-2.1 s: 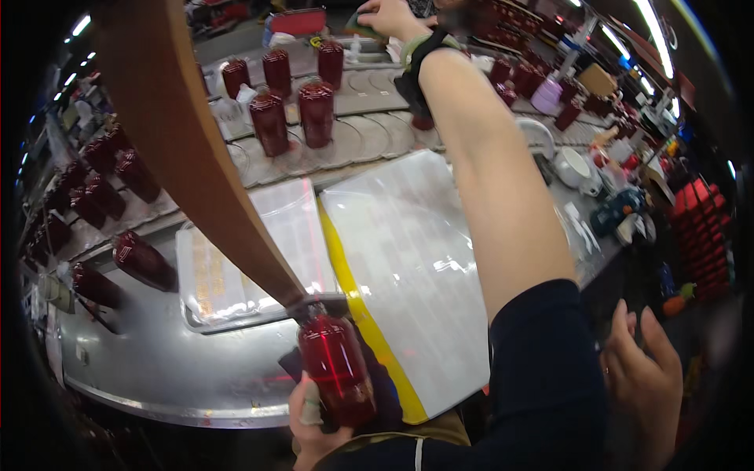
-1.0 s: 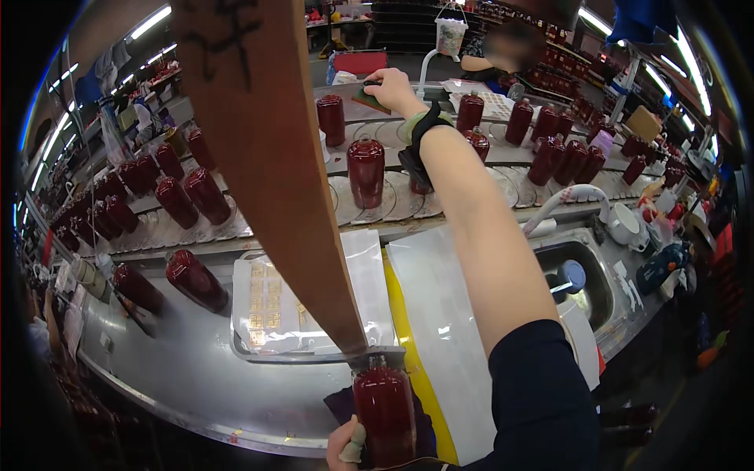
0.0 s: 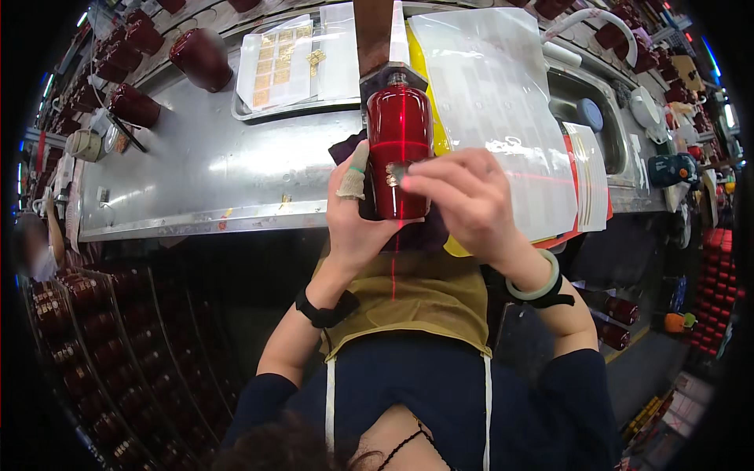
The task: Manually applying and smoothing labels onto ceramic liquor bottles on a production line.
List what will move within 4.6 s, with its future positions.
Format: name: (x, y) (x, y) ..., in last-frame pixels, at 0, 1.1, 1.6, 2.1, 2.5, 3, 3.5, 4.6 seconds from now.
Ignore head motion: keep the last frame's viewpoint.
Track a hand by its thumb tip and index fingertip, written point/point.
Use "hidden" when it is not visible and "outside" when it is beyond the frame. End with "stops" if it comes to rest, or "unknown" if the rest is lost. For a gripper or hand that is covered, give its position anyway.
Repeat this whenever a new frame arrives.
dark green squeegee: (401, 172) (416, 168) (450, 171) (420, 158) (391, 234) (491, 136) (394, 242) (468, 138)
left hand: (410, 208)/(365, 143) (396, 212)/(371, 154) (393, 214)/(380, 172) (398, 212)/(386, 174) (394, 211)/(374, 167) (409, 215)/(414, 174) (392, 215)/(377, 164) (410, 205)/(419, 169)
right hand: (432, 197)/(415, 187) (437, 196)/(420, 187) (456, 183)/(454, 170) (443, 183)/(433, 172) (425, 209)/(410, 205) (485, 144)/(489, 129) (430, 222)/(416, 217) (466, 145)/(470, 129)

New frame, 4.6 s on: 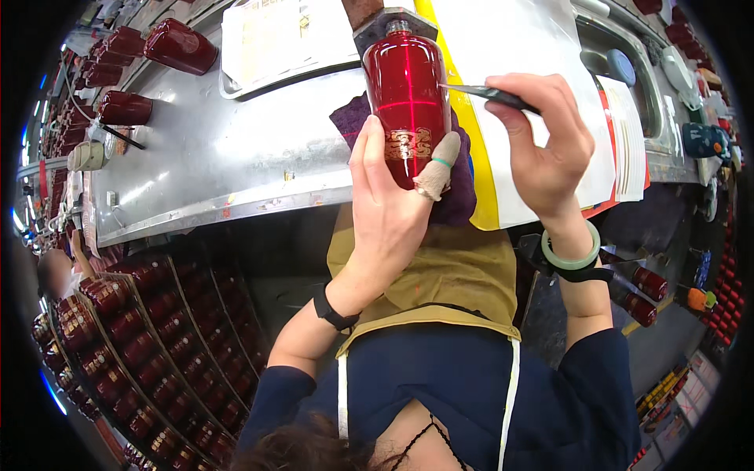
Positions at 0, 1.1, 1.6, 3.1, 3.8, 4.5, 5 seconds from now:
dark green squeegee: (492, 95) (502, 133) (459, 143) (471, 147) (435, 165) (420, 190) (450, 136)
left hand: (428, 174)/(434, 133) (405, 179)/(424, 146) (408, 182)/(386, 135) (415, 180)/(371, 113) (416, 182)/(379, 123) (411, 182)/(368, 117) (404, 183)/(375, 122)
right hand: (490, 104)/(493, 83) (501, 125)/(515, 97) (459, 126)/(466, 110) (474, 124)/(478, 104) (451, 196)/(436, 184) (446, 184)/(442, 171) (460, 172)/(450, 164)

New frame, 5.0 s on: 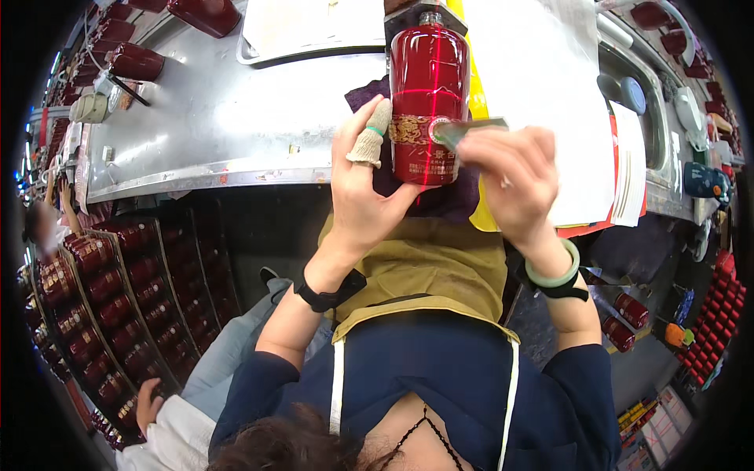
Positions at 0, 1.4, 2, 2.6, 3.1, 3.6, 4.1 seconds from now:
dark green squeegee: (464, 131) (513, 132) (513, 124) (478, 164) (527, 141) (593, 123) (658, 136)
left hand: (409, 172)/(391, 106) (411, 173)/(421, 146) (425, 172)/(437, 135) (412, 180)/(396, 125) (434, 180)/(454, 135) (414, 167)/(394, 110) (424, 167)/(383, 99)
right hand: (468, 168)/(461, 158) (510, 137)/(524, 124) (509, 131)/(521, 115) (482, 169)/(490, 154) (529, 144)/(534, 128) (609, 129)/(618, 111) (667, 143)/(677, 135)

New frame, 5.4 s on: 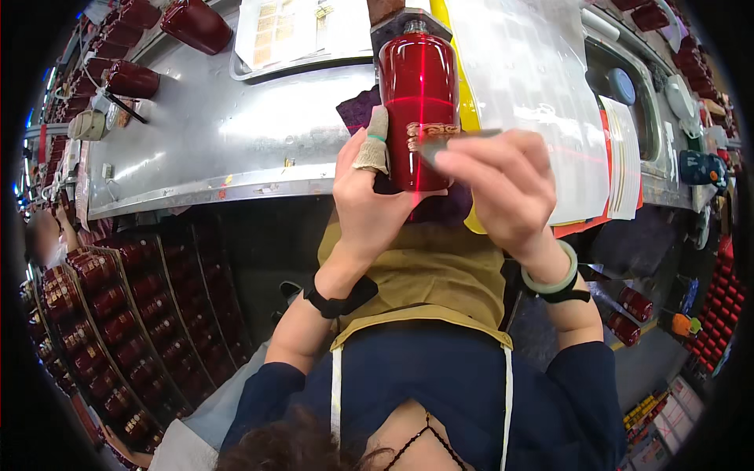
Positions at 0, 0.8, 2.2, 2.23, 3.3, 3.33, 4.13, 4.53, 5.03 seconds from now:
red ceramic bottle: (419, 110) (414, 111) (409, 110) (409, 109) (414, 108) (413, 108) (412, 111) (407, 113) (403, 107)
dark green squeegee: (445, 144) (444, 127) (574, 170) (579, 175) (519, 214) (528, 201) (596, 17) hidden hidden
translucent white cover sheet: (531, 84) (531, 84) (531, 84) (531, 84) (549, 114) (549, 109) outside (617, 13) (687, 251)
left hand: (432, 177)/(385, 116) (424, 183)/(379, 105) (407, 178)/(379, 100) (406, 178)/(377, 98) (409, 172)/(385, 106) (408, 172)/(384, 106) (399, 177)/(384, 110) (397, 176)/(381, 110) (393, 170)/(374, 103)
right hand: (464, 179)/(446, 156) (464, 138)/(458, 120) (543, 164)/(568, 167) (551, 171)/(574, 174) (516, 216)/(522, 206) (524, 208)/(527, 198) (583, 18)/(587, 15) (683, 49)/(682, 46) (679, 316)/(683, 312)

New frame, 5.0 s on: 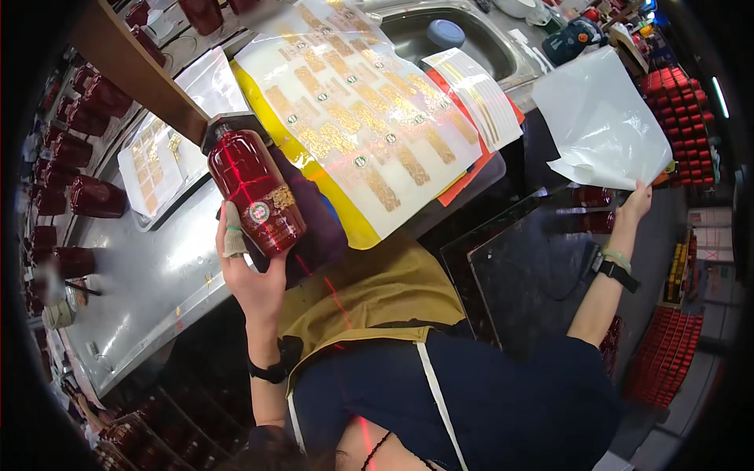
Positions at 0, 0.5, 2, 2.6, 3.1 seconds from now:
left hand: (279, 241)/(231, 202) (292, 235)/(239, 199) (288, 237)/(243, 204) (284, 255)/(244, 217) (282, 244)/(247, 216)
right hand: (638, 176)/(640, 170) (513, 147)/(513, 144) (432, 106)/(430, 107) (306, 240)/(314, 235) (309, 230)/(322, 224)

